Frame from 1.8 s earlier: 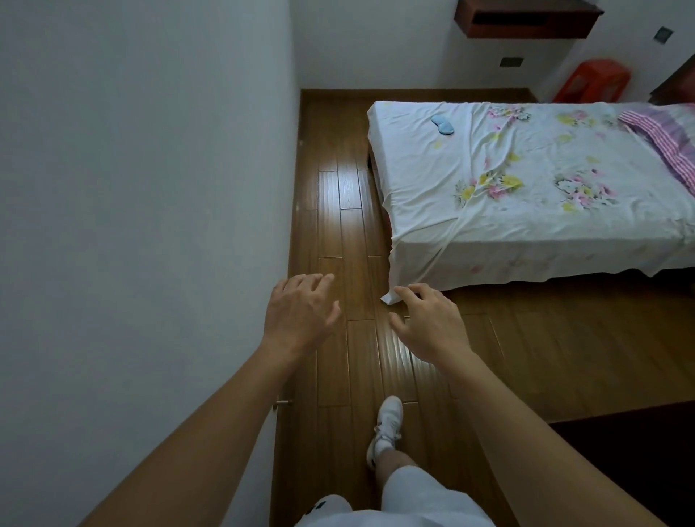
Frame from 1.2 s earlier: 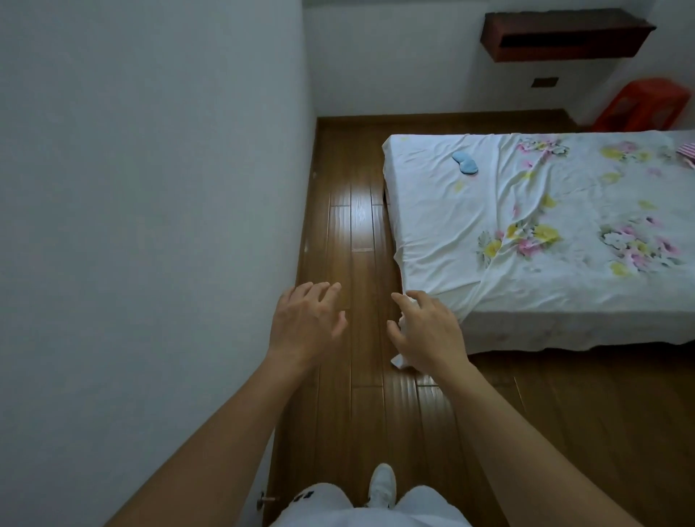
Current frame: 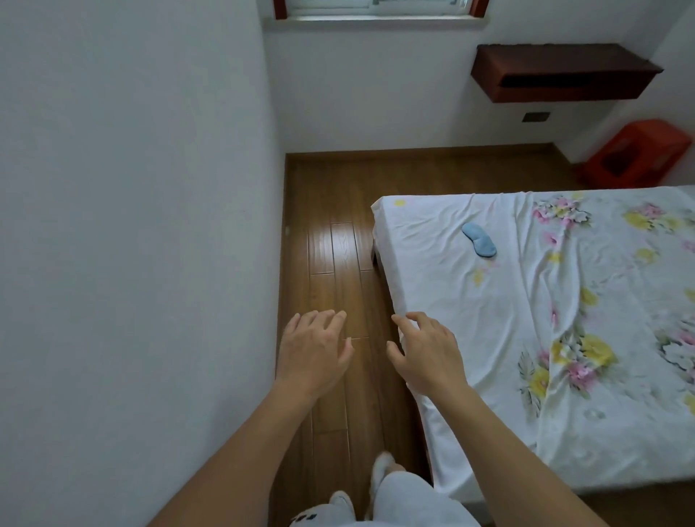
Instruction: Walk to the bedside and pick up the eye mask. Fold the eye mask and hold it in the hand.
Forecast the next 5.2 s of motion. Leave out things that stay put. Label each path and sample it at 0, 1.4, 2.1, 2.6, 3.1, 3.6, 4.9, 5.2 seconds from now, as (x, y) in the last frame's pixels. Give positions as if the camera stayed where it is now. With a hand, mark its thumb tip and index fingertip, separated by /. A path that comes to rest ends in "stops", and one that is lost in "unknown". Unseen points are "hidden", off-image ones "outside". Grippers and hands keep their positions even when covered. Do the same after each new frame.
light blue eye mask: (479, 240) (479, 240) (479, 240) (479, 240) (482, 239) (484, 236) (530, 110) (529, 106)
left hand: (350, 340)/(342, 316) (456, 140)/(459, 135) (484, 166)/(494, 166) (461, 219)/(474, 220) (470, 234)/(481, 237) (476, 229)/(478, 232) (530, 115)/(538, 118) (531, 103)/(538, 113)
right hand: (388, 341)/(395, 316) (467, 169)/(478, 170) (499, 184)/(511, 189) (487, 228)/(498, 230) (473, 250)/(487, 246) (491, 241)/(490, 241) (540, 114)/(535, 96) (537, 110)/(529, 100)

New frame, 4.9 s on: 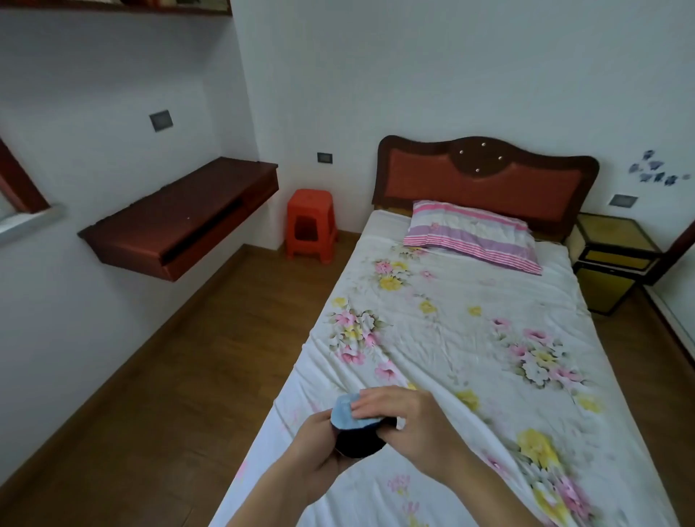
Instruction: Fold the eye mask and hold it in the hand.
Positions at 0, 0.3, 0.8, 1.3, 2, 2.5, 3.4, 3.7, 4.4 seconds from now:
light blue eye mask: (358, 422) (357, 425) (369, 420) (397, 462) (430, 503) outside hidden hidden hidden
left hand: (361, 424)/(376, 416) (349, 412)/(376, 419) (378, 431)/(378, 415) (408, 477)/(402, 458) (435, 516)/(436, 496) outside unknown
right hand: (387, 425)/(356, 411) (389, 437)/(354, 427) (408, 402)/(406, 387) (437, 457)/(425, 456) outside/(472, 524) outside unknown

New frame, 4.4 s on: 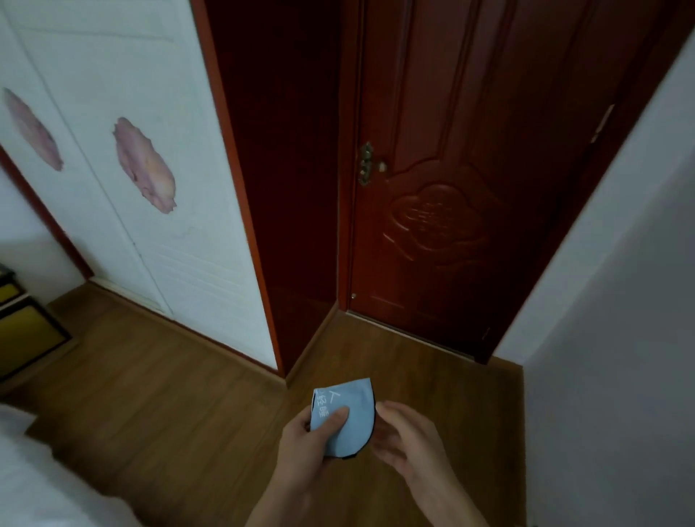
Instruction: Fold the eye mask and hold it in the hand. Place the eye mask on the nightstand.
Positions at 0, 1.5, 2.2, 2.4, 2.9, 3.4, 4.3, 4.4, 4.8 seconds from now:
light blue eye mask: (343, 416) (43, 286) outside outside outside outside outside outside outside
left hand: (351, 419)/(344, 412) (47, 276)/(47, 287) outside outside outside outside outside outside outside
right hand: (372, 409)/(373, 408) (60, 268)/(64, 276) outside outside outside outside outside outside outside

